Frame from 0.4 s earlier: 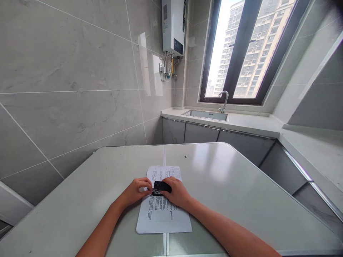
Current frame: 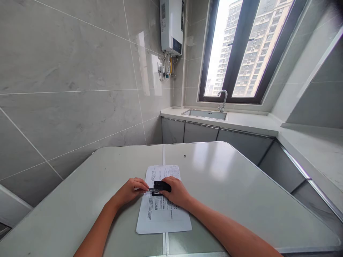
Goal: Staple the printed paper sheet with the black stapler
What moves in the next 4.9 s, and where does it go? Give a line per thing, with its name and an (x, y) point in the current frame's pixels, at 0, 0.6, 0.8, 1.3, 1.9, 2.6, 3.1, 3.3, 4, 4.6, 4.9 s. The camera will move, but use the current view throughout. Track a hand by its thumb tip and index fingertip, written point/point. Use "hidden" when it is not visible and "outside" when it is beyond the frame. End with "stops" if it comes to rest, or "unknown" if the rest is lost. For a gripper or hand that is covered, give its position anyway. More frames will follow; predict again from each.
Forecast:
black stapler with orange button: (162, 187) (161, 193) (169, 177) (192, 177) (183, 176) (182, 177) (180, 178) (182, 177) (157, 184) (189, 180) (190, 181)
printed paper sheet: (163, 201) (163, 201) (163, 201) (163, 201) (163, 201) (163, 201) (163, 201) (163, 201) (165, 199) (197, 197) (198, 195)
left hand: (146, 191)/(149, 194) (151, 194)/(151, 193) (153, 185)/(154, 181) (158, 196)/(160, 184) (159, 199)/(160, 186) (158, 199)/(160, 186) (158, 199)/(160, 187) (158, 199)/(160, 186) (141, 174)/(143, 177) (135, 177)/(141, 177) (136, 175)/(140, 177)
right hand: (161, 192)/(161, 186) (158, 199)/(158, 192) (167, 182)/(168, 176) (190, 183)/(188, 178) (180, 179)/(174, 172) (180, 180)/(173, 173) (180, 181)/(174, 179) (184, 181)/(174, 173) (161, 188)/(153, 178) (189, 186)/(184, 177) (199, 163)/(200, 169)

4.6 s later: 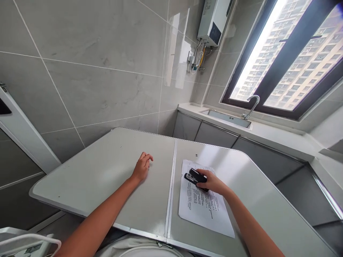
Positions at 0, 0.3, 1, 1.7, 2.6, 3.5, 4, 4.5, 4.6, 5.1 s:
black stapler with orange button: (197, 178) (198, 179) (198, 179) (198, 179) (193, 183) (191, 192) (186, 190) (167, 184) (161, 183) (145, 176)
printed paper sheet: (203, 196) (203, 194) (203, 194) (203, 194) (196, 200) (195, 209) (189, 206) (168, 200) (162, 197) (145, 188)
left hand: (147, 160)/(153, 162) (149, 159)/(152, 162) (151, 162)/(154, 164) (151, 164)/(154, 166) (151, 164)/(155, 167) (153, 166)/(157, 169) (152, 166)/(156, 169) (146, 159)/(150, 161) (139, 156)/(143, 158) (134, 157)/(136, 159)
right hand: (198, 184)/(194, 174) (213, 164)/(212, 170) (212, 168)/(211, 173) (211, 169)/(211, 174) (194, 176)/(186, 173) (188, 169)/(188, 171) (181, 171)/(178, 166) (163, 176)/(155, 168) (157, 174)/(149, 167) (150, 161)/(146, 160)

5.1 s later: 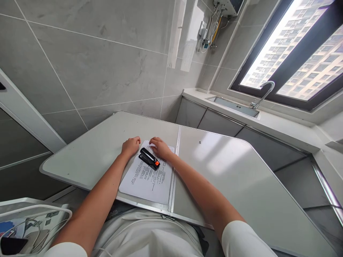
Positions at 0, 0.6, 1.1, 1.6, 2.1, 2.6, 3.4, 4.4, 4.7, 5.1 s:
left hand: (138, 141)/(140, 143) (144, 143)/(145, 143) (144, 143)/(147, 139) (147, 140)/(148, 141) (153, 140)/(155, 143) (155, 141)/(154, 144) (153, 140)/(154, 143) (153, 138)/(153, 142) (152, 136)/(151, 141) (152, 136)/(151, 140)
right hand: (154, 146)/(149, 144) (199, 144)/(194, 144) (155, 135)/(157, 130) (200, 143)/(200, 146) (216, 152)/(216, 154) (216, 152)/(216, 155) (192, 152)/(195, 155) (194, 150)/(194, 153) (178, 149)/(178, 153) (166, 161)/(169, 157)

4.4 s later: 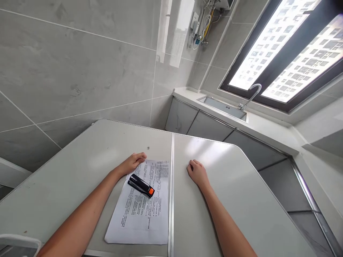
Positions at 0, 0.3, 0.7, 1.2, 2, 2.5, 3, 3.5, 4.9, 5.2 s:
black stapler with orange button: (141, 186) (141, 186) (141, 186) (141, 186) (141, 186) (141, 186) (141, 186) (159, 182) (166, 178) (168, 177)
printed paper sheet: (143, 198) (143, 198) (142, 198) (143, 197) (145, 193) (165, 192) (167, 191) (173, 190) stops
left hand: (145, 158)/(144, 162) (143, 157)/(142, 161) (143, 156)/(142, 160) (145, 159)/(146, 158) (145, 156)/(146, 158) (147, 161)/(149, 162) (149, 170)/(156, 173) (149, 170)/(155, 174) (156, 182)/(157, 175) (157, 182)/(156, 176)
right hand: (190, 165)/(191, 170) (174, 171)/(174, 175) (161, 189)/(165, 183) (169, 180)/(167, 174) (168, 185)/(164, 186) (180, 182)/(180, 183) (183, 178)/(186, 178) (182, 178)/(183, 174) (171, 182)/(167, 174) (171, 179)/(170, 169)

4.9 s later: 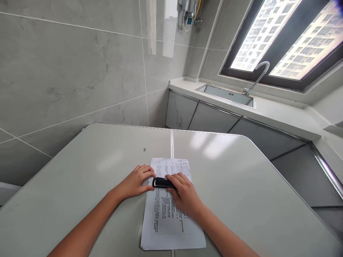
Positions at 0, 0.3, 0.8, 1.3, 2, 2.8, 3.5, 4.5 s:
left hand: (154, 189)/(155, 180) (154, 189)/(153, 182) (156, 189)/(151, 185) (154, 188)/(151, 184) (150, 165)/(158, 166) (142, 160)/(145, 165) (159, 201)/(167, 192) (141, 160)/(143, 159)
right hand: (171, 187)/(165, 179) (170, 185)/(167, 173) (182, 179)/(185, 192) (169, 188)/(166, 175) (168, 195)/(157, 195) (172, 189)/(170, 183) (162, 206)/(154, 209) (197, 161)/(194, 161)

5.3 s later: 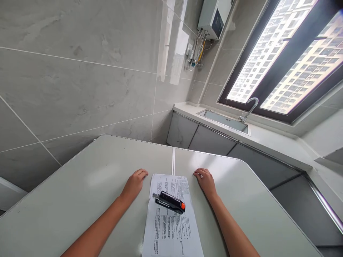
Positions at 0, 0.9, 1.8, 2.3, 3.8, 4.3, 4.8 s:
black stapler with orange button: (171, 202) (170, 202) (172, 204) (172, 203) (171, 203) (166, 214) (202, 184)
left hand: (144, 175)/(150, 176) (157, 181)/(157, 176) (163, 197)/(162, 198) (163, 198)/(163, 198) (155, 197)/(158, 200) (162, 203)/(160, 204) (160, 198)/(165, 185)
right hand: (195, 172)/(194, 174) (172, 208)/(170, 191) (175, 205)/(172, 194) (175, 205)/(172, 194) (175, 205)/(171, 194) (173, 216)/(166, 206) (202, 186)/(201, 178)

